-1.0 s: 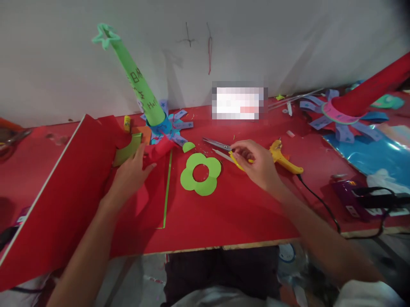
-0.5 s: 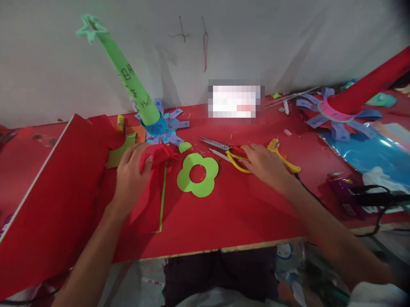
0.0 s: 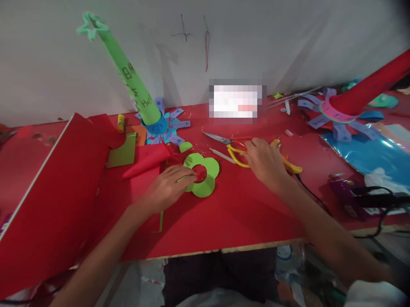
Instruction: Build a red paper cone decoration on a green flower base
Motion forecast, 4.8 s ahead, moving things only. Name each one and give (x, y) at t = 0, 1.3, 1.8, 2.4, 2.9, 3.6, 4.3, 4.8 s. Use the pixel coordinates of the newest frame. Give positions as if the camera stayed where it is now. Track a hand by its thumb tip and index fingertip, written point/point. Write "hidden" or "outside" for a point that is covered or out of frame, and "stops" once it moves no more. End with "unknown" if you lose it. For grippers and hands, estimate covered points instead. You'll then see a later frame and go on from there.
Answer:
green paper flower cutout: (201, 175) (201, 175) (204, 176) (204, 174) (205, 173) (206, 175) (205, 174) (216, 180)
yellow hot glue gun: (284, 159) (277, 155) (285, 140) (238, 150) (239, 154) (236, 157) stops
left hand: (186, 181)/(196, 180) (194, 176)/(196, 164) (199, 177)/(201, 162) (213, 191)/(215, 173) (212, 188)/(211, 176) (211, 187)/(205, 184) (213, 192)/(215, 177) (217, 204)/(225, 194)
right hand: (247, 152)/(247, 152) (282, 165)/(282, 160) (283, 149)/(283, 139) (235, 154)/(234, 149) (233, 159)/(234, 153) (232, 161)/(232, 155) stops

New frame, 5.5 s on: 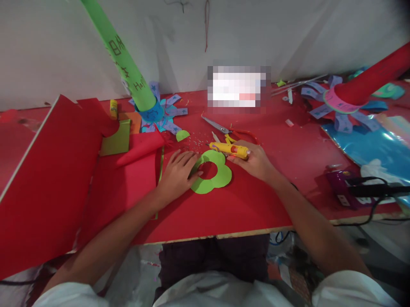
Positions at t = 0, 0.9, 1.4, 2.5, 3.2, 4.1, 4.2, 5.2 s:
green paper flower cutout: (210, 171) (210, 173) (208, 173) (211, 176) (211, 176) (218, 178) stops
yellow hot glue gun: (231, 150) (234, 149) (233, 149) (229, 148) (231, 146) (236, 159) stops
left hand: (201, 171)/(202, 157) (202, 173)/(208, 160) (197, 165)/(189, 156) (194, 165)/(196, 163) (194, 164)/(196, 163) (205, 173)/(206, 166) (205, 175)/(208, 165) (206, 177)/(208, 163)
right hand: (227, 157)/(230, 153) (229, 156)/(233, 152) (229, 155)/(233, 153) (225, 155)/(228, 160) (226, 153)/(228, 156) (233, 169)/(230, 166) stops

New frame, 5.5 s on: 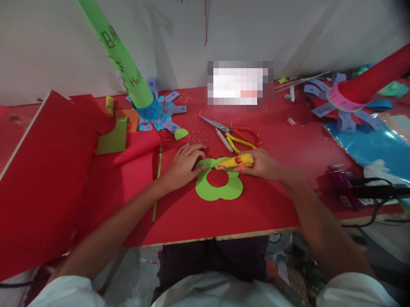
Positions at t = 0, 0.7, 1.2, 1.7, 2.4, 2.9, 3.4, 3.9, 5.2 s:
green paper flower cutout: (218, 179) (211, 177) (206, 171) (207, 172) (206, 170) stops
yellow hot glue gun: (235, 162) (238, 158) (227, 158) (226, 158) (226, 159) (230, 158) (225, 158) (232, 158) (237, 160)
left hand: (206, 166)/(205, 161) (197, 153)/(199, 158) (194, 148)/(195, 149) (196, 150)/(194, 151) (195, 149)/(194, 151) stops
right hand: (233, 172)/(234, 169) (233, 167)/(236, 164) (223, 167)/(232, 164) (221, 166)/(231, 164) (221, 166)/(234, 165) (226, 166)/(233, 163) (221, 166)/(230, 164) (228, 166)/(234, 163) (234, 167)/(241, 165)

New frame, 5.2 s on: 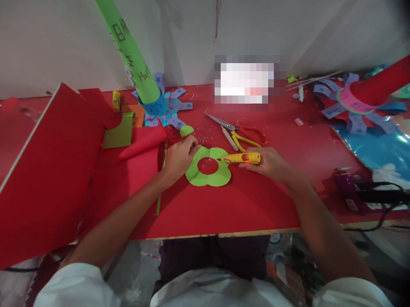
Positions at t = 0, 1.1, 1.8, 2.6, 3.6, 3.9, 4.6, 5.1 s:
yellow hot glue gun: (242, 159) (245, 163) (243, 167) (241, 168) (227, 172) (225, 172) (220, 173) (219, 170)
right hand: (239, 166)/(245, 164) (240, 172)/(240, 170) (238, 176)/(247, 175) (236, 177)/(250, 174) (223, 181)/(237, 176) (221, 180)/(234, 175) (217, 182)/(227, 177) (214, 178)/(227, 173)

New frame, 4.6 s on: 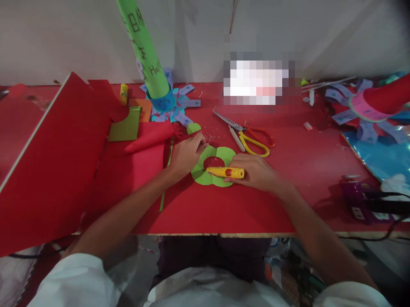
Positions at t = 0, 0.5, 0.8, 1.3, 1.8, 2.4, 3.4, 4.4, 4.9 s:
yellow hot glue gun: (226, 172) (224, 169) (224, 165) (227, 162) (226, 163) (223, 169) (253, 167) (249, 169) (254, 167)
right hand: (223, 181)/(233, 177) (220, 177)/(232, 173) (221, 173)/(235, 170) (223, 168)/(238, 167) (222, 169)/(237, 168) (220, 176)/(235, 174) (243, 178)/(256, 175) (243, 178)/(258, 176) (249, 177)/(263, 174)

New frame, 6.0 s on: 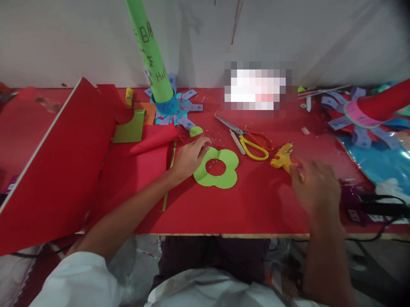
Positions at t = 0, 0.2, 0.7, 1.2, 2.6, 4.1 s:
green paper flower cutout: (216, 168) (218, 167) (217, 166) (231, 152) (250, 135) (251, 134)
red paper cone: (156, 140) (156, 140) (156, 140) (156, 137) (199, 136) (214, 129)
left hand: (207, 147)/(210, 143) (206, 146)/(211, 144) (202, 140)/(205, 136) (148, 151)/(141, 136) (199, 130)/(189, 95) (221, 131)/(212, 116)
right hand: (292, 167)/(290, 157) (261, 151)/(255, 144) (228, 153)/(234, 161) (244, 140)/(245, 148) (269, 126)/(265, 136) (270, 124)/(265, 132)

